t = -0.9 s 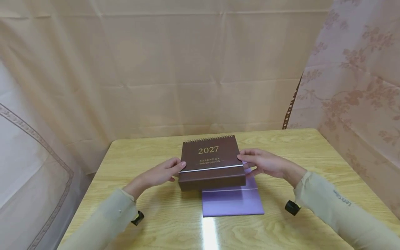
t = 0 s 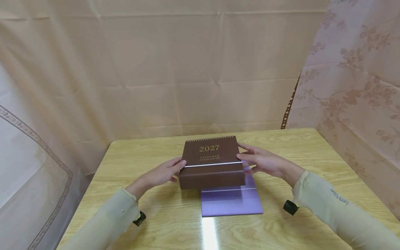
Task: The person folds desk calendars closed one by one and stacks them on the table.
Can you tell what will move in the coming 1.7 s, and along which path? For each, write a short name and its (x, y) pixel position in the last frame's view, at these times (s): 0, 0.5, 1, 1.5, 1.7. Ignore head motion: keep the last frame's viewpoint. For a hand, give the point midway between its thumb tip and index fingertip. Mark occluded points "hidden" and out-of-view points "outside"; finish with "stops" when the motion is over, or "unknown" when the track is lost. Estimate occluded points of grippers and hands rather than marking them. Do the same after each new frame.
brown 2027 desk calendar: (211, 162) (212, 163) (214, 165) (218, 170) (220, 171)
left hand: (188, 160) (187, 160) (190, 161) (195, 164) (196, 166)

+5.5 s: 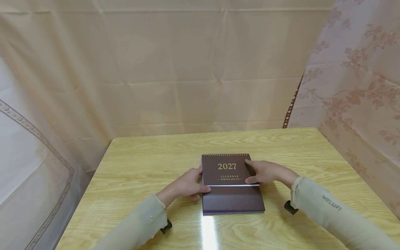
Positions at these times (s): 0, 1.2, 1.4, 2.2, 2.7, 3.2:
right hand: (246, 170) (245, 174) (246, 174) (243, 181) stops

